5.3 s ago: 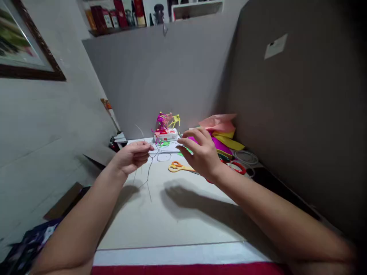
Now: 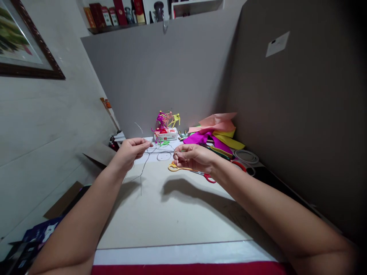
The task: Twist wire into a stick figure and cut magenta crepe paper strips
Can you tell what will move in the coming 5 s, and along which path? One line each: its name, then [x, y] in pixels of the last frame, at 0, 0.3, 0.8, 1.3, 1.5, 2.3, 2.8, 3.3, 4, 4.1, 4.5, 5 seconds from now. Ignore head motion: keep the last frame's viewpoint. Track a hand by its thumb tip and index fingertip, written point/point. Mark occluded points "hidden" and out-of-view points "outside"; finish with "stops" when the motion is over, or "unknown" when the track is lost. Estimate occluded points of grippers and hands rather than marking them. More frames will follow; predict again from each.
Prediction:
thin silver wire stick figure: [151, 150] [149, 149] [150, 149] [152, 151] [152, 149] [151, 150] [152, 149] [157, 152] [170, 169] [170, 166] [168, 171] [162, 128]
left hand: [153, 143]/[151, 147] [148, 142]/[147, 144] [150, 142]/[149, 146] [152, 144]/[152, 148] [149, 143]/[149, 146] [148, 143]/[150, 146] [150, 141]/[149, 146] [156, 145]/[155, 149] [168, 167]/[169, 173] [166, 160]/[168, 166] [165, 169]/[168, 175] [136, 140]/[139, 139]
right hand: [176, 155]/[177, 153] [178, 153]/[174, 146] [176, 151]/[175, 150] [179, 143]/[183, 150] [182, 142]/[187, 138] [186, 141]/[182, 139] [178, 152]/[178, 153] [184, 139]/[182, 141] [180, 145]/[174, 143] [189, 138]/[184, 129] [172, 166]/[173, 172] [183, 139]/[187, 143]

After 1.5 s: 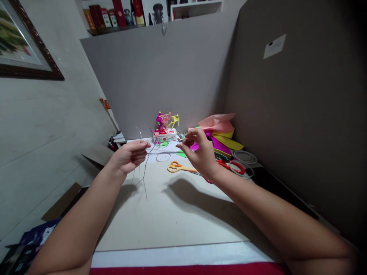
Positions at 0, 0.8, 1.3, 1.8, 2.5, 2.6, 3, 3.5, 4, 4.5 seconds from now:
thin silver wire stick figure: [150, 150] [149, 151] [151, 150] [155, 153] [168, 170] [169, 167] [167, 173] [161, 129] [165, 150] [165, 153]
left hand: [147, 144]/[148, 147] [147, 144]/[148, 147] [149, 142]/[148, 147] [154, 146]/[154, 150] [166, 168]/[168, 174] [165, 161]/[167, 167] [164, 170]/[167, 176] [135, 141]/[138, 140] [173, 158]/[177, 154] [170, 160]/[172, 157]
right hand: [180, 143]/[185, 139] [185, 142]/[180, 140] [177, 153]/[177, 154] [182, 140]/[181, 142] [179, 145]/[173, 144] [188, 139]/[182, 130] [171, 167]/[172, 173] [181, 140]/[186, 144] [172, 152]/[173, 156] [172, 155]/[175, 160]

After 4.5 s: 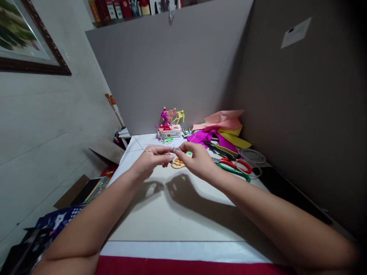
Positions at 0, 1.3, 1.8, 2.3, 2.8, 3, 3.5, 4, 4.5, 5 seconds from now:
right hand: [177, 151]/[179, 157] [182, 155]/[177, 153] [174, 154]/[177, 154] [177, 155]/[176, 156] [179, 155]/[178, 153] [179, 157]/[179, 154] [183, 154]/[176, 155] [178, 156]/[176, 159] [181, 155]/[186, 157] [183, 148]/[188, 154]

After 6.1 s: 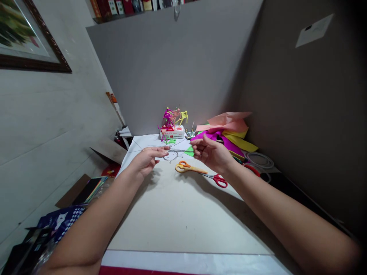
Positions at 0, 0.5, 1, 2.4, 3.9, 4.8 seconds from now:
thin silver wire stick figure: [168, 150] [168, 157] [171, 155] [178, 157] [174, 153] [175, 155]
left hand: [169, 155]/[168, 155] [180, 159]/[183, 160] [179, 157]/[179, 160] [184, 163]/[186, 166] [179, 152]/[181, 158] [181, 158]/[183, 157]
right hand: [202, 136]/[193, 144] [180, 159]/[178, 165] [177, 160]/[178, 165] [189, 149]/[183, 152] [187, 153]/[189, 149] [187, 153]/[186, 152]

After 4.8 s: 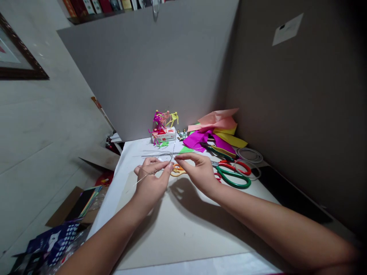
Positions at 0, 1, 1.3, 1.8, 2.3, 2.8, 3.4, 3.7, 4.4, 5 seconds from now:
thin silver wire stick figure: [166, 163] [159, 163] [161, 165] [162, 168] [161, 168] [162, 167] [165, 169] [166, 173] [167, 174] [162, 164]
left hand: [172, 165]/[175, 164] [166, 165]/[168, 166] [170, 166]/[168, 166] [170, 170]/[168, 171] unknown
right hand: [178, 160]/[177, 158] [174, 171]/[168, 168] [174, 169]/[168, 170] [175, 173]/[181, 178] [178, 159]/[183, 172] [176, 167]/[183, 171] [177, 157]/[175, 162] [177, 158]/[175, 163] [181, 153]/[180, 165] [169, 170]/[167, 167]

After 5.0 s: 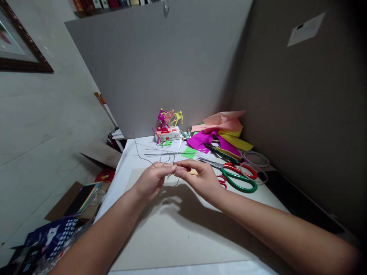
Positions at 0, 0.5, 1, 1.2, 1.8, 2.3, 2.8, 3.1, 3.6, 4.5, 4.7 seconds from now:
left hand: [178, 169]/[183, 174] [177, 162]/[184, 167] [178, 161]/[180, 163] [177, 161]/[181, 163] [178, 162]/[183, 161] [175, 156]/[184, 166] [182, 162]/[192, 175] [175, 156]/[183, 171] [183, 163]/[190, 177] [179, 161]/[188, 176] [176, 158]/[185, 178]
right hand: [176, 171]/[174, 167] [182, 166]/[178, 166] [183, 164]/[180, 163] [182, 164]/[181, 160] [183, 166]/[183, 168] [182, 165]/[182, 161] [183, 170]/[184, 174] [184, 170]/[187, 167] [185, 172]/[191, 176] [184, 158]/[194, 175] [190, 150]/[189, 173]

